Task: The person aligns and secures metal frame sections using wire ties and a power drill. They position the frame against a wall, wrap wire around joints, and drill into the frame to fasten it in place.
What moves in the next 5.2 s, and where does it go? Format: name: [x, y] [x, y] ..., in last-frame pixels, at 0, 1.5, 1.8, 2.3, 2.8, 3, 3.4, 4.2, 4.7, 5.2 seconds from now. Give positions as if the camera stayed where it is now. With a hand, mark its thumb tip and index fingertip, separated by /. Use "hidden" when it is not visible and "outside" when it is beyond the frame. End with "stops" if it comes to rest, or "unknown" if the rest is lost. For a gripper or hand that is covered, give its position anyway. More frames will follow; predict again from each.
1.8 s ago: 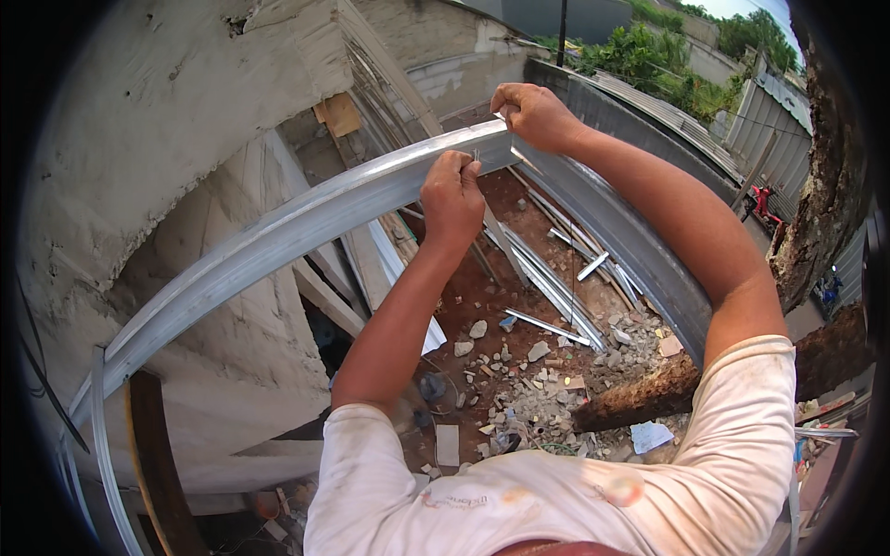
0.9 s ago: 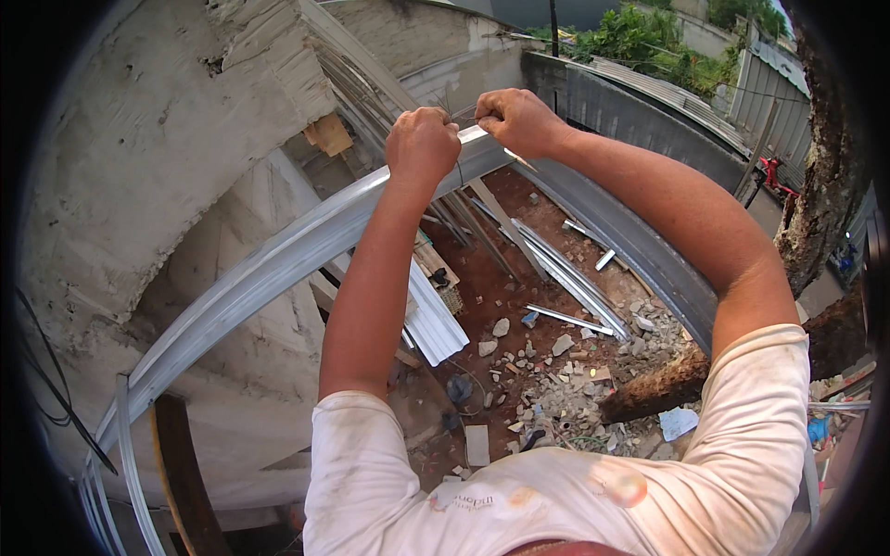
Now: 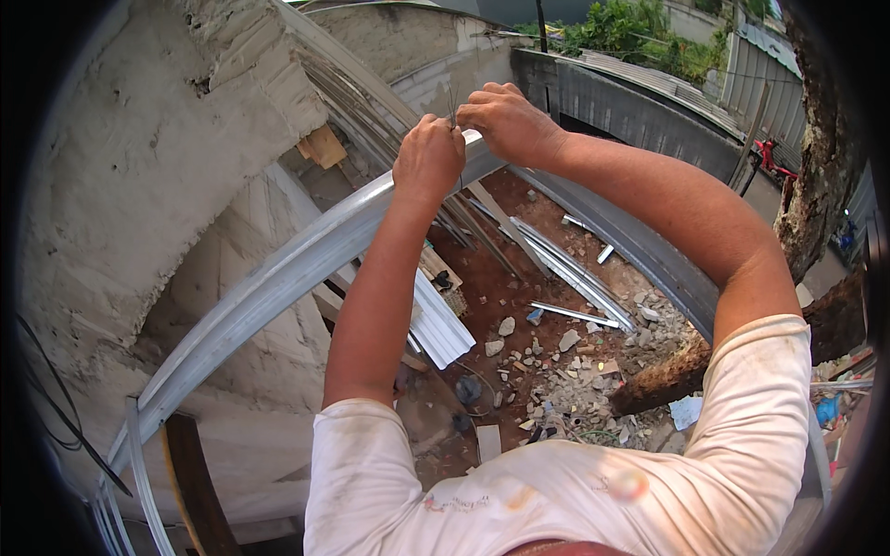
thin dark tie wire: [458, 142] [458, 159] [460, 155] [466, 155] [468, 157] [471, 155] [469, 153] [473, 147] [475, 145] [468, 143]
left hand: [456, 132]/[450, 132] [449, 132]/[450, 127] [450, 128]/[449, 128] [467, 153]/[450, 127] [469, 150]/[458, 126] [473, 148]/[461, 127] [468, 147]/[461, 132] [474, 144]/[468, 128] [474, 145]/[445, 118] [472, 150]/[456, 127]
right hand: [480, 125]/[462, 125] [478, 131]/[473, 127] [487, 141]/[484, 133] [489, 127]/[481, 122] [499, 137]/[489, 135] [494, 135]/[479, 133] [487, 141]/[475, 142] [486, 139]/[476, 133] [457, 118]/[465, 114] [474, 124]/[456, 102]

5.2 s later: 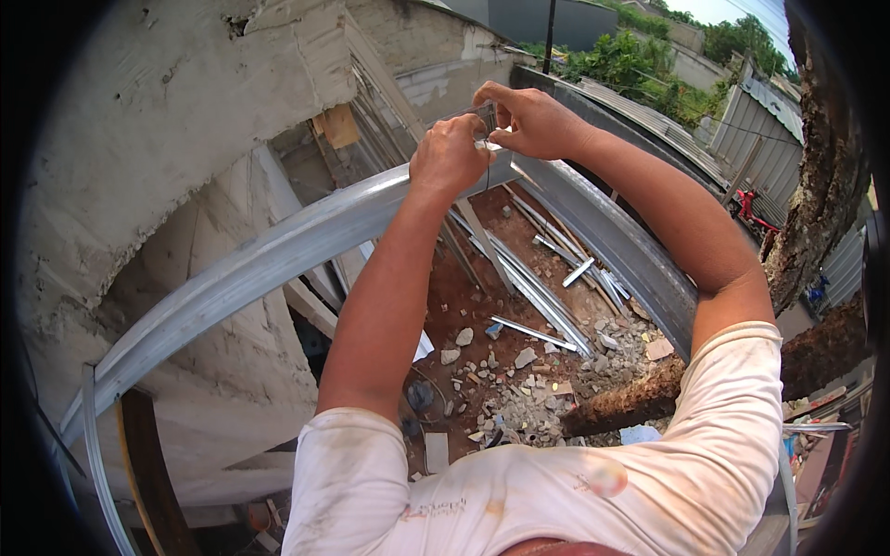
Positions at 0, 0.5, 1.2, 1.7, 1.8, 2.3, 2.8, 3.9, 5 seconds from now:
left hand: [491, 158]/[478, 133] [489, 154]/[464, 125] [492, 152]/[471, 122] [490, 155]/[483, 131] [492, 154]/[486, 134] [492, 155]/[488, 137] [495, 155]/[488, 125] [495, 154]/[491, 135] [483, 177]/[470, 141]
right hand: [499, 133]/[486, 108] [507, 144]/[487, 133] [495, 136]/[500, 145] [516, 151]/[538, 137] [522, 149]/[530, 143] [499, 137]/[494, 134] [496, 120]/[503, 122] [518, 148]/[505, 135] [489, 128]/[499, 126]

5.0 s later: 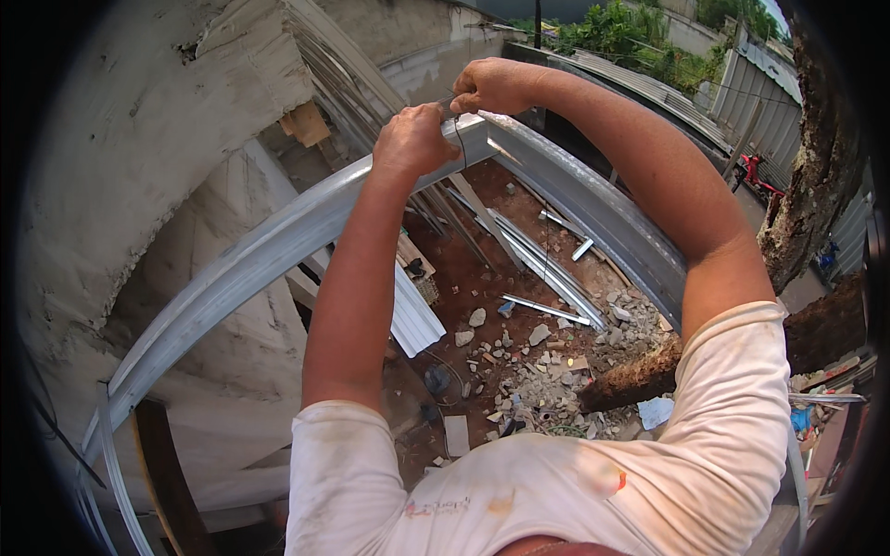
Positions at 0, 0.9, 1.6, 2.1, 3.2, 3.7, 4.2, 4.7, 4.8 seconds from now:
thin dark tie wire: [459, 136] [473, 126] [482, 127] [486, 251] [516, 199] [497, 216] [444, 291] [442, 301] [435, 294]
left hand: [453, 159]/[437, 124] [478, 145]/[458, 119] [484, 141]/[461, 114] [491, 135]/[470, 106] [474, 128]/[452, 112] [472, 128]/[452, 110] [465, 128]/[450, 100] [432, 317]/[439, 335] [422, 313]/[428, 335]
right hand: [452, 109]/[465, 105] [515, 111]/[524, 107] [454, 1]/[463, 3] [491, 252]/[496, 251] [516, 210]/[526, 199] [479, 236]/[470, 242] [449, 258]/[442, 269] [457, 262]/[451, 266] [472, 264]/[464, 258]

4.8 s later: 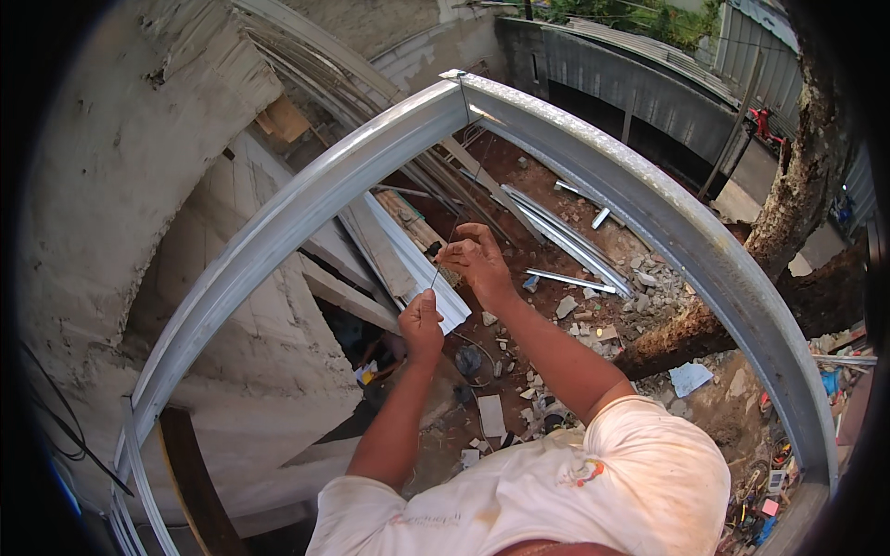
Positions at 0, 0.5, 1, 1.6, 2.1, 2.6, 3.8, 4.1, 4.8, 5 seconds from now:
thin dark tie wire: [438, 270] [440, 261] [429, 262] [423, 262] [418, 271] [427, 270] [305, 398] [317, 411] [272, 396] [269, 396]
left hand: [428, 290]/[437, 313] [424, 291]/[426, 318] [413, 291]/[409, 317] [410, 290]/[403, 316] [415, 284]/[412, 305] [436, 306]/[421, 279] [261, 463]/[265, 468] [273, 479]/[275, 479] [219, 469]/[212, 466] [213, 469]/[208, 471]
right hand: [472, 235]/[464, 230] [652, 147]/[624, 124] [633, 104]/[572, 57] [607, 75]/[563, 41] [447, 214]/[432, 217] [441, 201]/[437, 211] [447, 183]/[445, 192] [449, 178]/[449, 187] [441, 176]/[441, 186] [442, 178]/[442, 187]

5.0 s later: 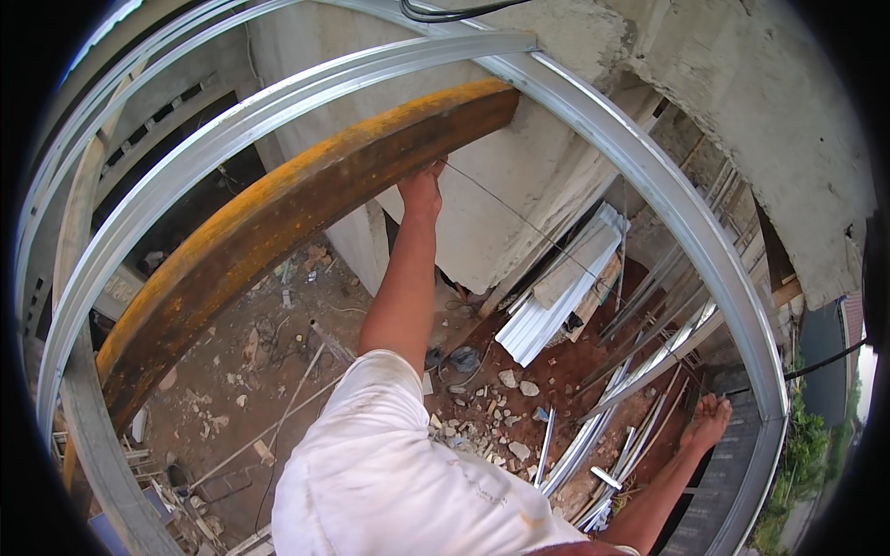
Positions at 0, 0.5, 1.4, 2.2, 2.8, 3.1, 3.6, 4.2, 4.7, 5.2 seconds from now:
thin dark tie wire: [570, 257] [566, 238] [525, 194] [498, 175] [488, 171] [590, 278] [603, 285] [602, 280] [596, 273] [588, 271]
left hand: [430, 147]/[418, 136] [382, 130]/[391, 118] [373, 93]/[381, 84] [465, 179]/[470, 162] [470, 94]/[473, 88] [445, 82]/[443, 84] [441, 69]/[433, 76] [446, 49]/[425, 61] [438, 41]/[424, 50] [464, 56]/[449, 70]
right hand: [728, 401]/[720, 399] [732, 395]/[726, 392] [513, 103]/[522, 83] [477, 77]/[469, 82] [484, 94]/[479, 96] [510, 213]/[514, 199] [701, 506]/[702, 495] [759, 520]/[782, 474] [779, 499]/[799, 460] [708, 456]/[703, 454]

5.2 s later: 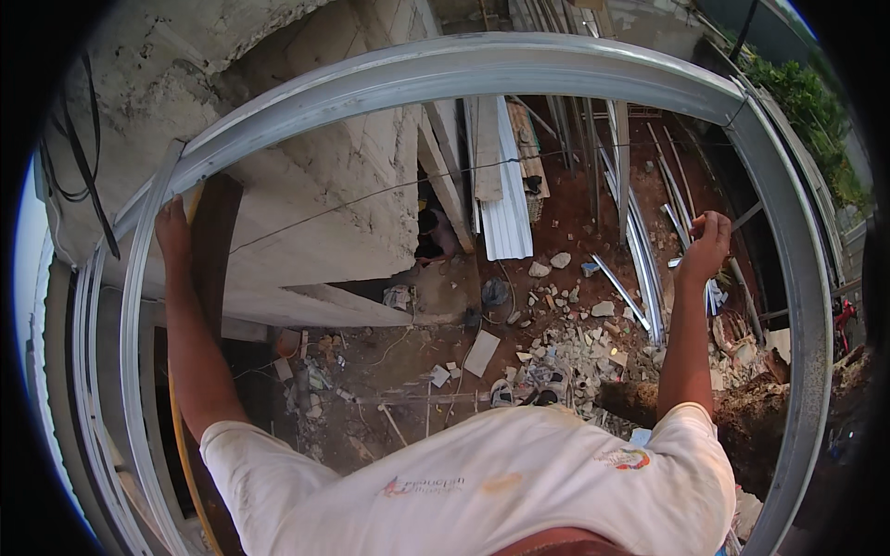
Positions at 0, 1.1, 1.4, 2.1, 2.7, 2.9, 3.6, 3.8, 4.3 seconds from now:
thin dark tie wire: [431, 178] [269, 239] [414, 196] [475, 166] [474, 164] [467, 168] [463, 175] [463, 171] [353, 211]
right hand: [710, 214]/[703, 216] [292, 238]/[283, 238] [284, 243]/[283, 244] [827, 265]/[822, 223] [825, 187]/[806, 123] [837, 210]/[828, 159] [843, 207]/[834, 164] [829, 187]/[814, 127] [468, 245]/[467, 246]

